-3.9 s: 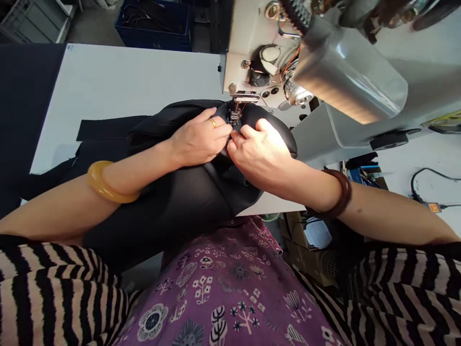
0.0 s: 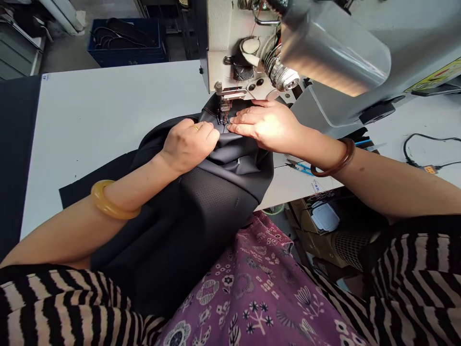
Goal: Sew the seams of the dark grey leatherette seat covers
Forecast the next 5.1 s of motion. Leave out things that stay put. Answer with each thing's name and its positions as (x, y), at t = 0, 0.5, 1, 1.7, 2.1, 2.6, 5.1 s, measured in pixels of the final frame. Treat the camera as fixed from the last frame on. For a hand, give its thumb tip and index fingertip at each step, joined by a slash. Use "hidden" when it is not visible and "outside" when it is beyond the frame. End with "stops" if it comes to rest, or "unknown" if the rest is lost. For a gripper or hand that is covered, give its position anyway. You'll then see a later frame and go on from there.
dark grey leatherette seat cover: (194, 202) (190, 206) (193, 205) (202, 205) (200, 205) (196, 209) (214, 175)
left hand: (211, 129)/(206, 143) (214, 144)/(217, 139) (211, 130)/(214, 138) (210, 129)/(212, 134) (211, 131)/(211, 131) (211, 130)/(215, 140) (167, 273)/(166, 285)
right hand: (245, 132)/(229, 130) (232, 152)/(225, 141) (232, 142)/(227, 136) (234, 133)/(226, 128) (222, 146)/(226, 131) (236, 139)/(234, 136) (209, 297)/(207, 291)

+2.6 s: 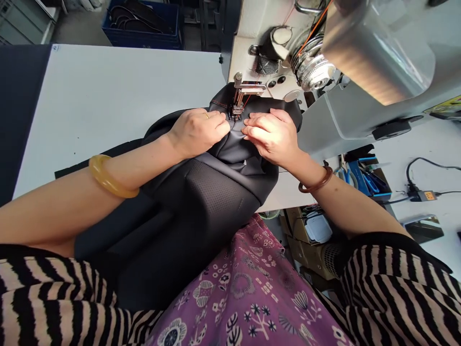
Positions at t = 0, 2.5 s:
dark grey leatherette seat cover: (194, 202) (216, 170)
left hand: (221, 123)/(222, 134) (156, 262)/(153, 274)
right hand: (246, 135)/(242, 133) (196, 291)/(195, 285)

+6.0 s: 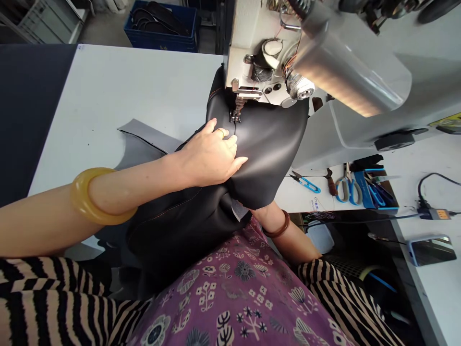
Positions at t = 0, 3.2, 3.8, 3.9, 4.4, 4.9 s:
dark grey leatherette seat cover: (220, 187) (196, 196) (189, 200) (188, 201) (184, 203) (177, 209)
left hand: (242, 157)/(232, 156) (235, 149)/(228, 144) unknown

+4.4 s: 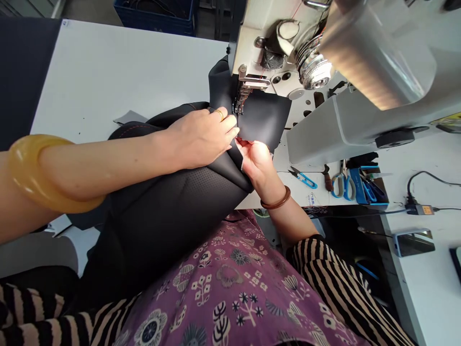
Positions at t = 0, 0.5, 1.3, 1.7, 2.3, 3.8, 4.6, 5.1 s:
dark grey leatherette seat cover: (184, 197) (177, 203) (175, 194) (166, 181) (168, 177) (168, 175) (165, 178) (162, 178)
left hand: (230, 144)/(227, 139) (238, 163)/(229, 151) (235, 160)/(226, 146) (232, 141)/(223, 131) (229, 138)/(225, 124) (220, 156)/(223, 127) stops
right hand: (239, 133)/(242, 132) (240, 137)/(239, 140) (237, 134)/(235, 133) (239, 129)/(236, 125) (246, 120)/(239, 119) stops

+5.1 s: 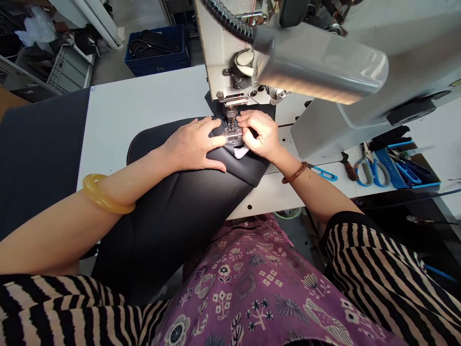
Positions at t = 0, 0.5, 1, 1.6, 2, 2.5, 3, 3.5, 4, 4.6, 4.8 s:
dark grey leatherette seat cover: (176, 197) (176, 200) (164, 215) (152, 124) (225, 149) (229, 146) (235, 156) (242, 158) (247, 161) (248, 157) (250, 157)
left hand: (223, 168)/(221, 143) (220, 195)/(229, 167) (218, 226)/(229, 212) (160, 156)/(161, 142) (212, 150)/(219, 149) unknown
right hand: (243, 129)/(238, 131) (245, 126)/(237, 128) (250, 123)/(238, 116) (257, 129)/(249, 122) (232, 164)/(237, 166) (224, 145)/(234, 141) (237, 151)/(244, 149) (237, 142)/(242, 141) (233, 141)/(243, 146) (242, 130)/(243, 119) (242, 130)/(244, 118)

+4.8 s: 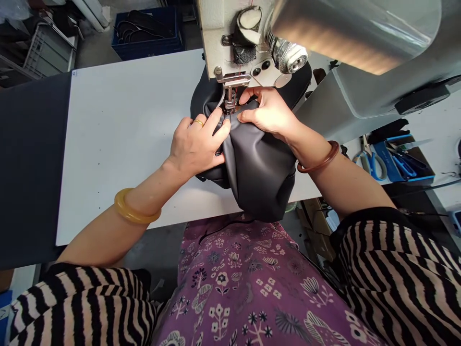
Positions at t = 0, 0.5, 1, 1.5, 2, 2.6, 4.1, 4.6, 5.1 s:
dark grey leatherette seat cover: (249, 149) (250, 148) (249, 148) (250, 147) (251, 146) (250, 147) (254, 139) hidden hidden
blue thread snips: (319, 166) (319, 166) (319, 166) (319, 166) (319, 166) (319, 166) (319, 166) (315, 159) (318, 151)
left hand: (223, 146)/(229, 123) (219, 146)/(227, 122) (221, 146)/(227, 122) (221, 145)/(227, 123) (222, 145)/(226, 123) (221, 146)/(226, 123) (234, 132)/(239, 126) unknown
right hand: (241, 119)/(243, 106) (241, 119)/(244, 102) (240, 115)/(244, 101) (239, 115)/(244, 102) (240, 115)/(243, 103) (240, 115)/(244, 103) (246, 150)/(234, 131) (318, 165)/(311, 158) (320, 154)/(312, 152)

